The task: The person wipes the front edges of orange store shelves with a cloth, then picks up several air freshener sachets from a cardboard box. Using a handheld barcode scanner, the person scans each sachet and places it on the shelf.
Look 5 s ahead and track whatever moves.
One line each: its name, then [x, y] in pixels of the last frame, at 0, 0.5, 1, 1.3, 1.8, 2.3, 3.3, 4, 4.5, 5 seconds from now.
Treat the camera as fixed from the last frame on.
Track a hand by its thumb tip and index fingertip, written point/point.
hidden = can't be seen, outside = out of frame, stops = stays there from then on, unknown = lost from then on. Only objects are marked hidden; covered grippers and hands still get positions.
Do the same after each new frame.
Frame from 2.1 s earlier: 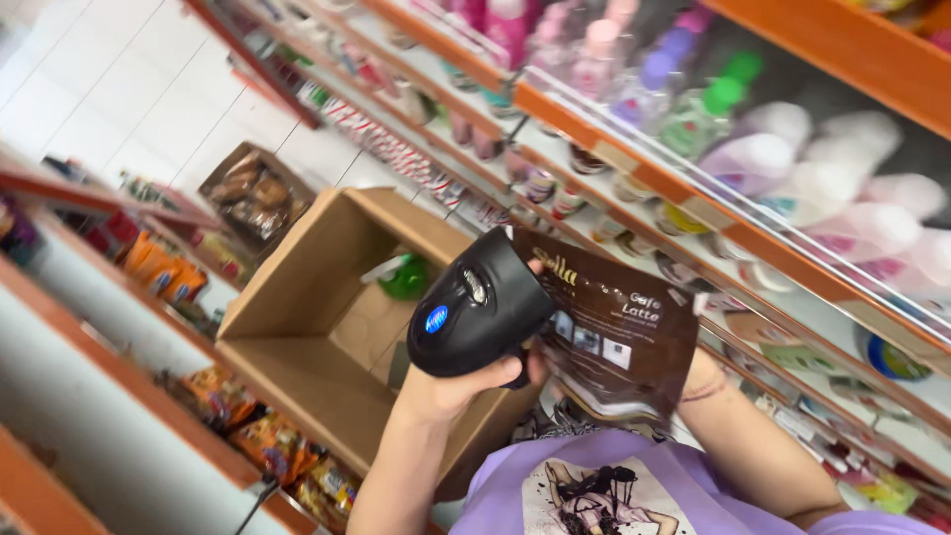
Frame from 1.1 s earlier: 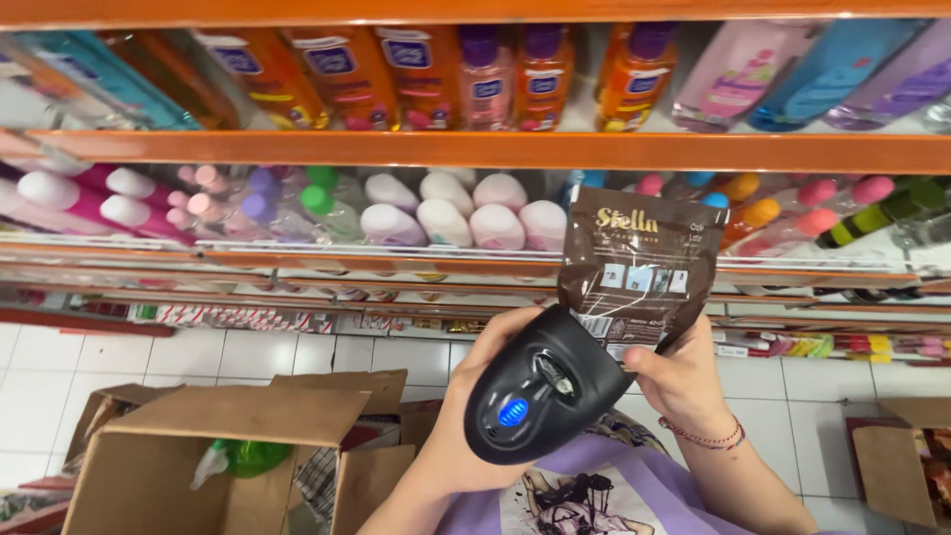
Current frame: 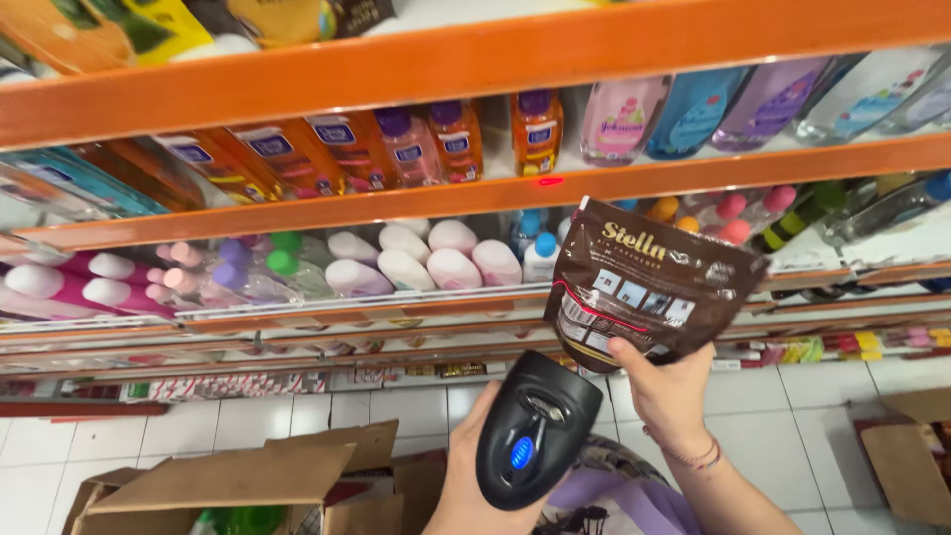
black handheld barcode scanner: [535, 431] [552, 441] [396, 350] [372, 204] [366, 47] outside outside [217, 313] outside outside
brown Stella Cafe Latte sachet: [648, 285] [566, 274] [508, 200] [466, 21] outside outside outside outside hidden hidden
left hand: [560, 463]/[549, 415] [519, 379]/[512, 310] [412, 281]/[387, 185] [416, 228]/[356, 57] [386, 134]/outside [391, 98]/outside [419, 85]/outside [291, 368]/[239, 269] outside outside
right hand: [612, 340]/[649, 290] [564, 307]/[585, 294] [557, 243]/[636, 130] [545, 26]/outside [517, 8]/outside [509, 8]/outside [498, 24]/outside [396, 155]/[435, 65] outside outside

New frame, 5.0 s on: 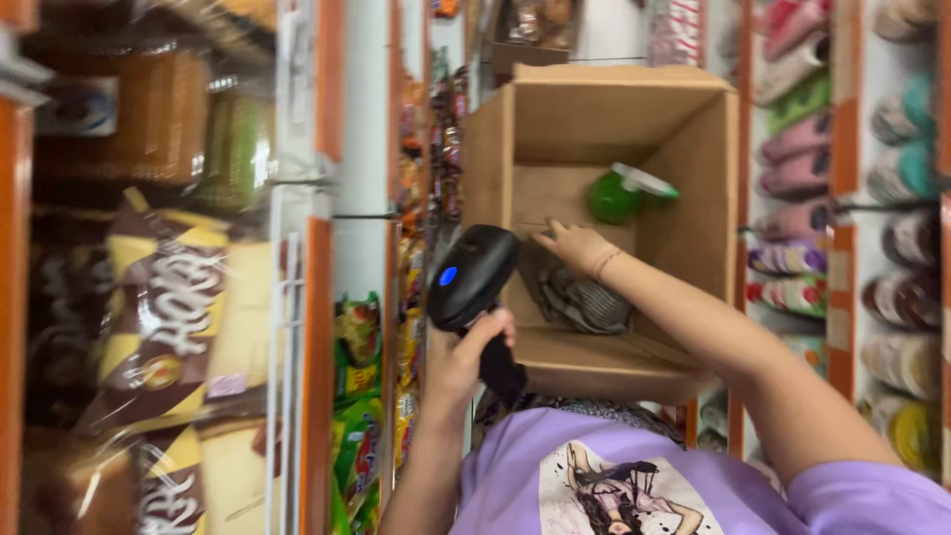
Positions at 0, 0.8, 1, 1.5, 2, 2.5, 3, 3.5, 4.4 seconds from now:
black handheld barcode scanner: [475, 290] [471, 267] [474, 263] [495, 263] [523, 256] [619, 266] [818, 411] outside outside
brown Stella Cafe Latte sachet: hidden hidden hidden [597, 287] [633, 288] [897, 290] outside outside outside
grey checked cloth: [582, 300] [589, 309] [583, 299] [582, 248] [570, 253] stops
left hand: [502, 316]/[502, 299] [490, 304]/[490, 271] [495, 298]/[495, 266] [516, 299]/[518, 269] [545, 295]/[543, 269] [629, 296]/[661, 234] [775, 476]/[815, 428] outside outside
right hand: [574, 277]/[532, 235] [578, 282]/[561, 240] [579, 272]/[559, 240] [596, 251]/[622, 223] [621, 262]/[619, 237] [714, 333]/[713, 310] [914, 524]/outside outside outside

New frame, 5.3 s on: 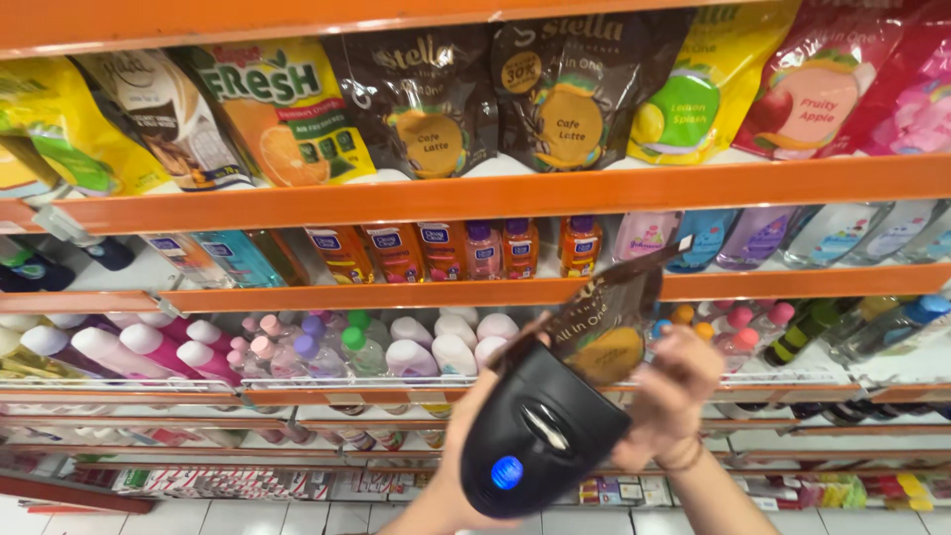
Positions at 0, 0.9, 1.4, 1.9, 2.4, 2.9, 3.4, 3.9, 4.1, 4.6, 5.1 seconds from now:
black handheld barcode scanner: [538, 434] [512, 176] [515, 202] [510, 177] [507, 168] [505, 213] [522, 217] [550, 222] stops
brown Stella Cafe Latte sachet: [602, 324] [595, 104] [577, 90] [575, 90] [569, 83] [556, 97] stops
yellow Stella Lemon Splash sachet: [698, 86] [698, 86] [698, 86] [698, 86] [698, 86] [698, 86] [751, 79] [763, 76] [751, 71] [738, 79] [738, 73]
left hand: [548, 436]/[529, 360] [541, 244]/[537, 188] [535, 266]/[488, 134] [526, 239]/[498, 118] [519, 233]/[492, 121] [521, 263]/[522, 204] [532, 264]/[533, 201] [549, 275]/[556, 194] stops
right hand: [608, 380]/[637, 363] [623, 191]/[652, 117] [616, 151]/[658, 63] [594, 164]/[655, 66] [594, 162]/[627, 86] [736, 142]/[755, 119] [813, 131]/[826, 114] [799, 124]/[797, 116] [802, 124]/[803, 85] [727, 144]/[830, 29] [734, 141]/[792, 36]

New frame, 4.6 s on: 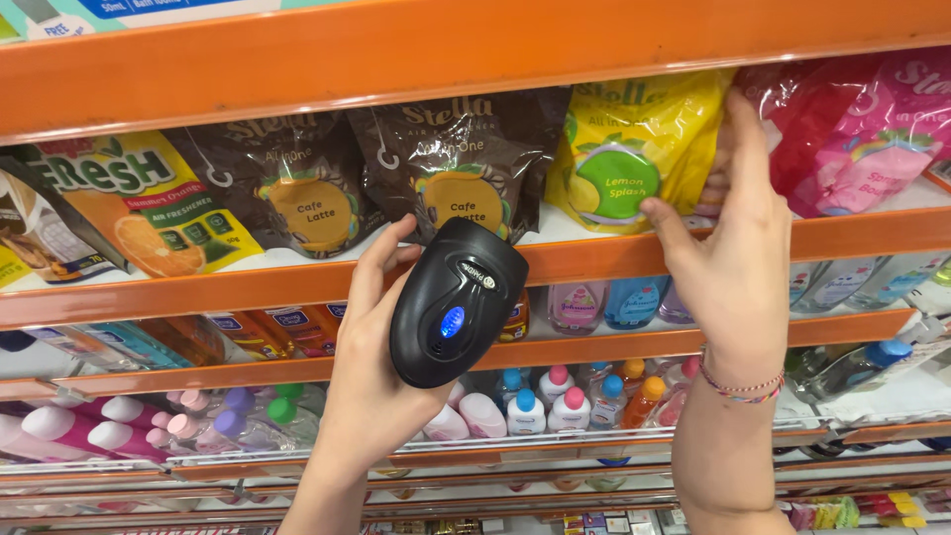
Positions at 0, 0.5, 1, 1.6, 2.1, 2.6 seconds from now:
black handheld barcode scanner: [456, 303] [459, 303] [464, 308] [462, 308] [389, 430] outside
yellow Stella Lemon Splash sachet: [636, 152] [631, 151] [641, 130] [617, 146] [608, 160] hidden
left hand: [462, 354]/[458, 273] [464, 354]/[460, 274] [464, 361]/[461, 275] [466, 359]/[458, 275] [426, 472]/[388, 398] outside
right hand: [648, 201]/[734, 90] [650, 203]/[691, 104] [573, 178]/[593, 139] [595, 175]/[605, 156] [513, 350]/[518, 326] outside

